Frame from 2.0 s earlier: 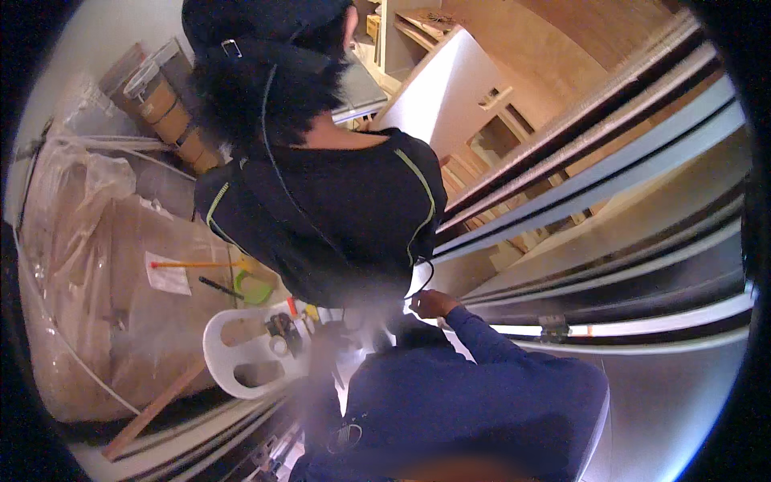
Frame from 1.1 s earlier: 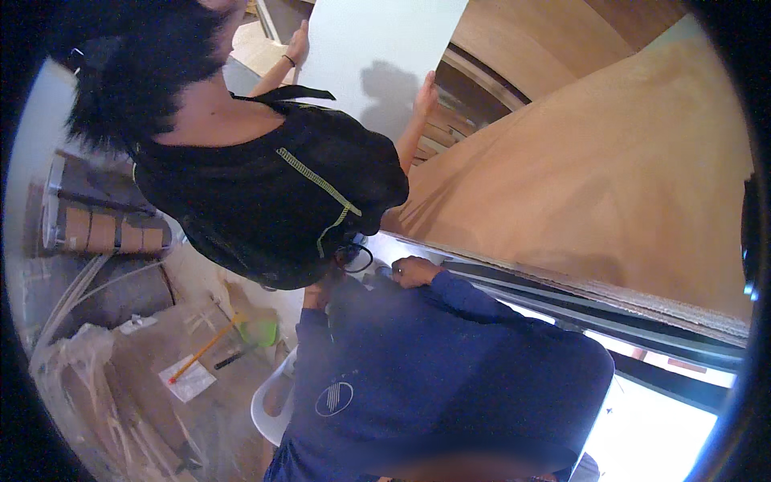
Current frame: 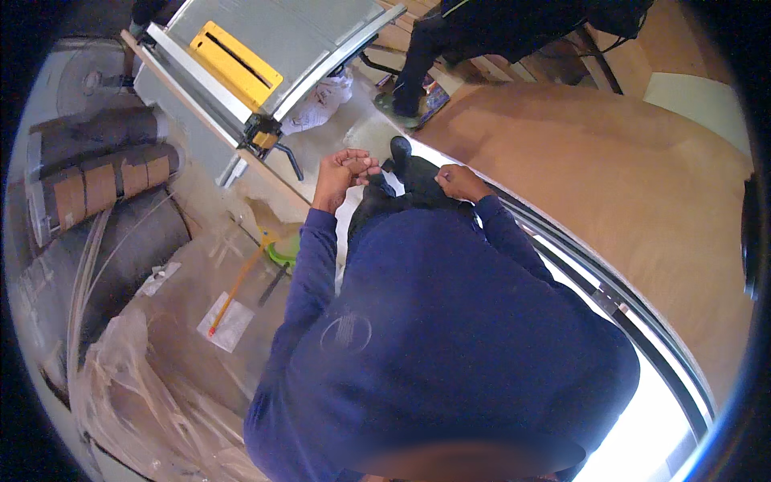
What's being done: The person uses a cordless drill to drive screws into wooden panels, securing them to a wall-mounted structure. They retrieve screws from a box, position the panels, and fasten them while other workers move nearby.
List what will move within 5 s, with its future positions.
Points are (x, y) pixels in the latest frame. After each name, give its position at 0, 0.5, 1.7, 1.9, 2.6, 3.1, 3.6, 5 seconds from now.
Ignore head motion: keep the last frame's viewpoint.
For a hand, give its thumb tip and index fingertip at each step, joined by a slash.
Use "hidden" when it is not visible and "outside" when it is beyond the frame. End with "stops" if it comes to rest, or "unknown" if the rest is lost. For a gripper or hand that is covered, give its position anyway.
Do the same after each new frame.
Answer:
left hand: (367, 158)/(367, 154) (383, 83)/(384, 94) outside outside outside outside outside unknown
right hand: (437, 179)/(441, 180) (461, 123)/(460, 127) (514, 89)/(514, 92) (512, 58)/(513, 60) outside outside outside outside

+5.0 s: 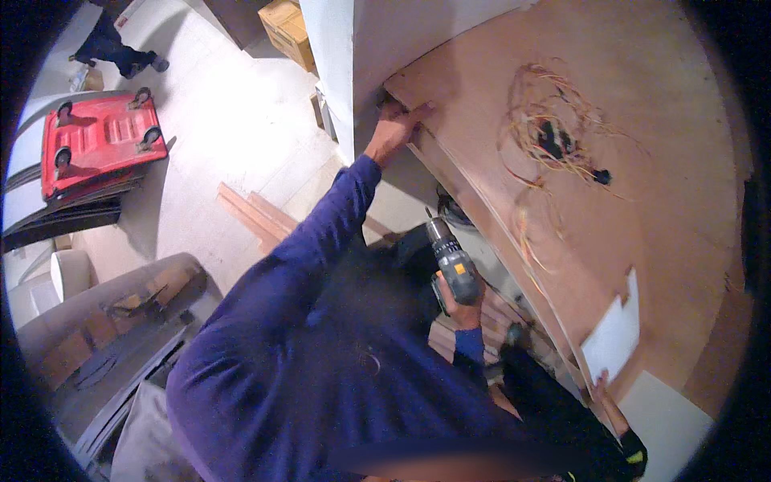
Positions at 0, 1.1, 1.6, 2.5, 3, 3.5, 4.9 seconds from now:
grey and yellow cordless drill: (454, 265) (452, 255) (438, 249) (435, 217) stops
black screw: hidden hidden hidden (412, 141) (402, 164) (401, 169) (407, 151)
left hand: (430, 115)/(428, 108) (463, 127)/(459, 89) (465, 134)/(463, 97) (401, 129)/(410, 123) (396, 159)/(411, 150) (400, 160)/(409, 155) (399, 130)/(408, 141)
right hand: (442, 279)/(453, 266) (432, 262)/(434, 247) (417, 251)/(421, 239) (409, 217)/(415, 205) (409, 221)/(415, 209) (409, 225)/(412, 215) (399, 226)/(403, 219)

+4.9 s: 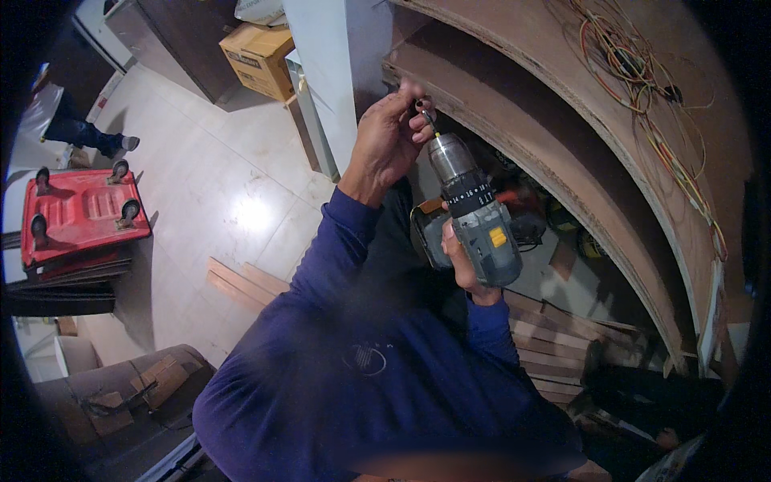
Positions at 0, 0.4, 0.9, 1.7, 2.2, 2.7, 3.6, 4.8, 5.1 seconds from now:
grey and yellow cordless drill: (477, 223) (476, 220) (475, 220) (467, 143) (467, 131) (476, 136) (473, 130) (488, 129) (492, 129)
black screw: (422, 107) (421, 112) (420, 90) (416, 26) (414, 19) (414, 16) (413, 11) (419, 15) (414, 11)
left hand: (401, 79)/(419, 91) (402, 81)/(421, 95) (411, 86)/(433, 88) (402, 19)/(422, 19) (399, 19)/(415, 15) (402, 19)/(419, 13) stops
right hand: (438, 241)/(442, 229) (438, 239)/(441, 226) (444, 232)/(448, 212) (430, 201)/(455, 139) (423, 197)/(455, 133) (441, 184)/(443, 154) (420, 193)/(452, 127) (448, 181)/(443, 147) (440, 210)/(473, 118)

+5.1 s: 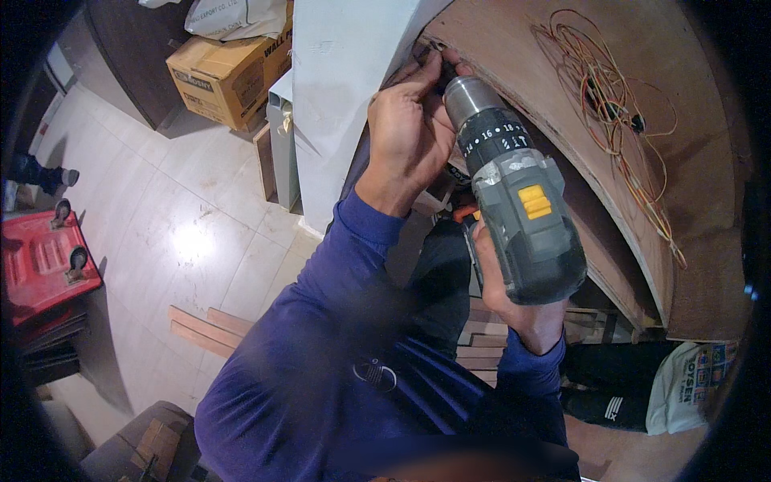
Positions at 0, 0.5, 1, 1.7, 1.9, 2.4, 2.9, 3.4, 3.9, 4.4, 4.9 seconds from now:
grey and yellow cordless drill: (520, 198) (516, 200) (500, 205) (492, 212) (487, 222) (473, 233) (462, 228) (472, 225) (493, 229) (475, 226) (459, 222)
black screw: (441, 55) (438, 56) (439, 60) (430, 56) (430, 59) (430, 61) (428, 62) (429, 64) (429, 70) (424, 66) (422, 67)
left hand: (424, 57)/(445, 54) (428, 61)/(453, 60) (467, 95)/(460, 78) (479, 83)/(462, 54) (478, 89)/(461, 56) (478, 85)/(463, 55) (477, 87)/(456, 54) (390, 78)/(425, 59) (401, 59)/(427, 52) (405, 94)/(428, 65) (431, 94)/(439, 77)
right hand: (469, 270)/(506, 188) (473, 244)/(476, 218) (464, 236)/(475, 212) (460, 248)/(482, 208) (457, 256)/(488, 213) (453, 263)/(487, 214) (443, 257)/(485, 203) (463, 245)/(494, 196) (476, 238)/(506, 193) (485, 239)/(501, 197) (444, 266)/(501, 188)

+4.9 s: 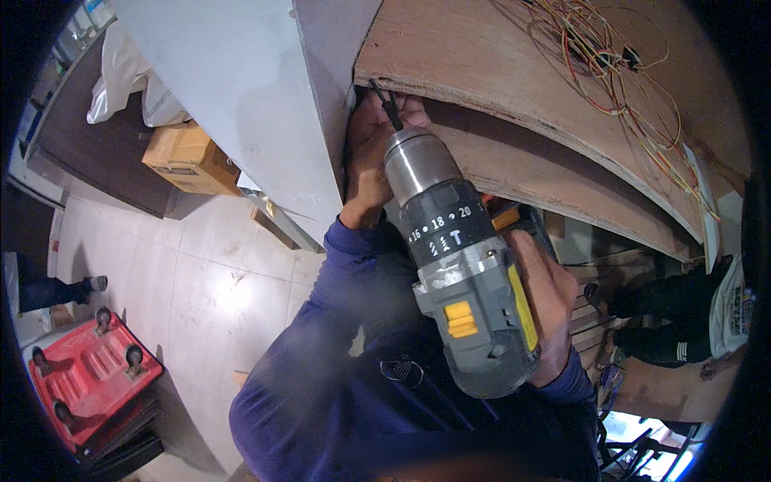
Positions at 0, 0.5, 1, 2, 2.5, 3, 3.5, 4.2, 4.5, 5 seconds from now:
grey and yellow cordless drill: (465, 275) (457, 273) (456, 266) (450, 257) (493, 278) (522, 293) (499, 283) (480, 292) (476, 289) (505, 281)
left hand: (399, 119)/(401, 94) (418, 113)/(405, 93) (405, 122)/(402, 99) (413, 226)/(425, 193) (394, 114)/(411, 91) (415, 47)/(402, 56) (406, 53)/(401, 64) (371, 46)/(363, 65) (369, 46)/(364, 61) (371, 47)/(367, 59)
right hand: (462, 319)/(502, 224) (462, 311)/(496, 224) (464, 303)/(491, 212) (478, 260)/(482, 210) (489, 284)/(509, 233) (502, 316)/(512, 302) (489, 311)/(500, 289) (473, 306)/(472, 305) (469, 302)/(468, 301) (498, 278)/(494, 279)

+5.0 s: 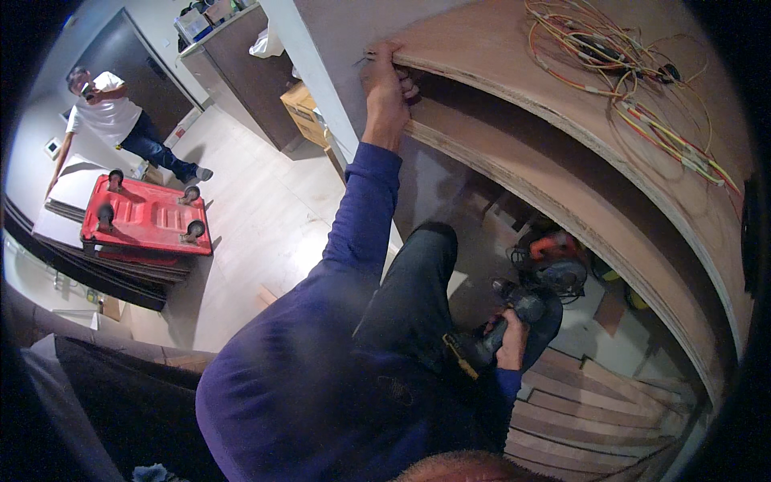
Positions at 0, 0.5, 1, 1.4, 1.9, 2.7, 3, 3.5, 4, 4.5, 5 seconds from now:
left hand: (393, 43)/(400, 53) (396, 45)/(400, 58) (374, 42)/(382, 58) (372, 45)/(384, 53) (372, 56)/(390, 67) (372, 55)/(384, 70) (373, 59)/(382, 69) (383, 42)/(396, 55) (393, 44)/(398, 51) (395, 42)/(401, 56) (399, 43)/(402, 54)

